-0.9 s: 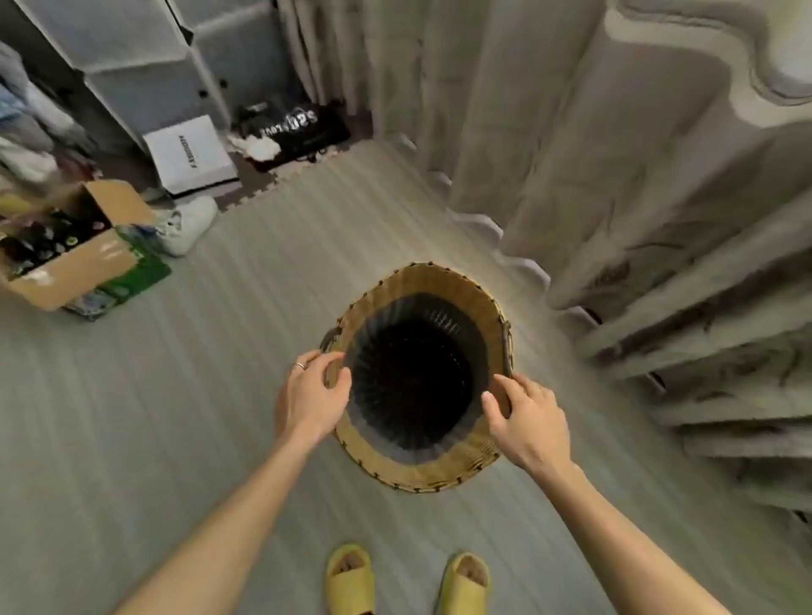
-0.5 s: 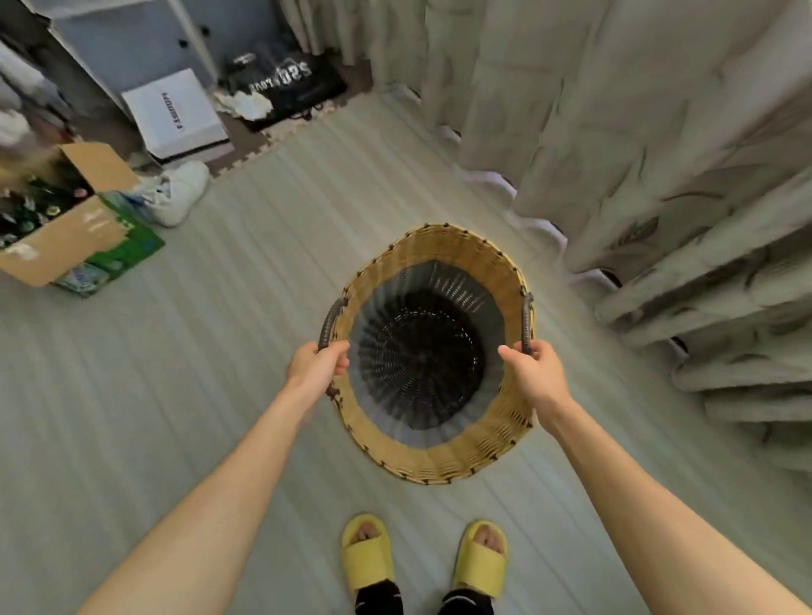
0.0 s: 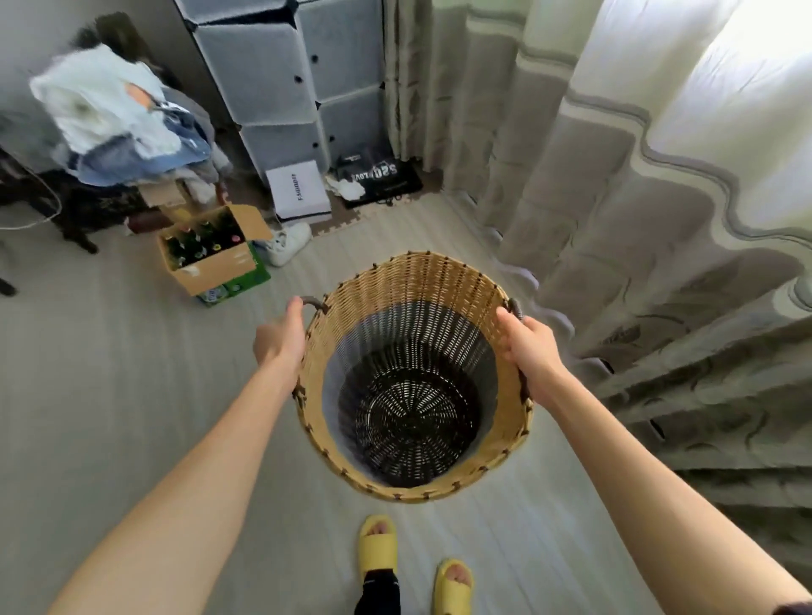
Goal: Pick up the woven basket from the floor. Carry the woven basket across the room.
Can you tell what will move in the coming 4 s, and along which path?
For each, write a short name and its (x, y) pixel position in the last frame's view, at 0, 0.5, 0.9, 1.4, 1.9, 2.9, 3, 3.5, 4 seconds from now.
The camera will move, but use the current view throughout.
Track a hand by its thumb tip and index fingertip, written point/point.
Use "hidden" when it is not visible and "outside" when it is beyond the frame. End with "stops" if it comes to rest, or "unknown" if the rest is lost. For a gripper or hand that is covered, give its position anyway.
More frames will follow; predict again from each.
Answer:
round woven basket: (414, 377) (177, 479) outside hidden hidden hidden hidden hidden hidden
left hand: (295, 296)/(305, 330) outside unknown
right hand: (498, 309)/(502, 330) (308, 254)/(306, 306) outside unknown

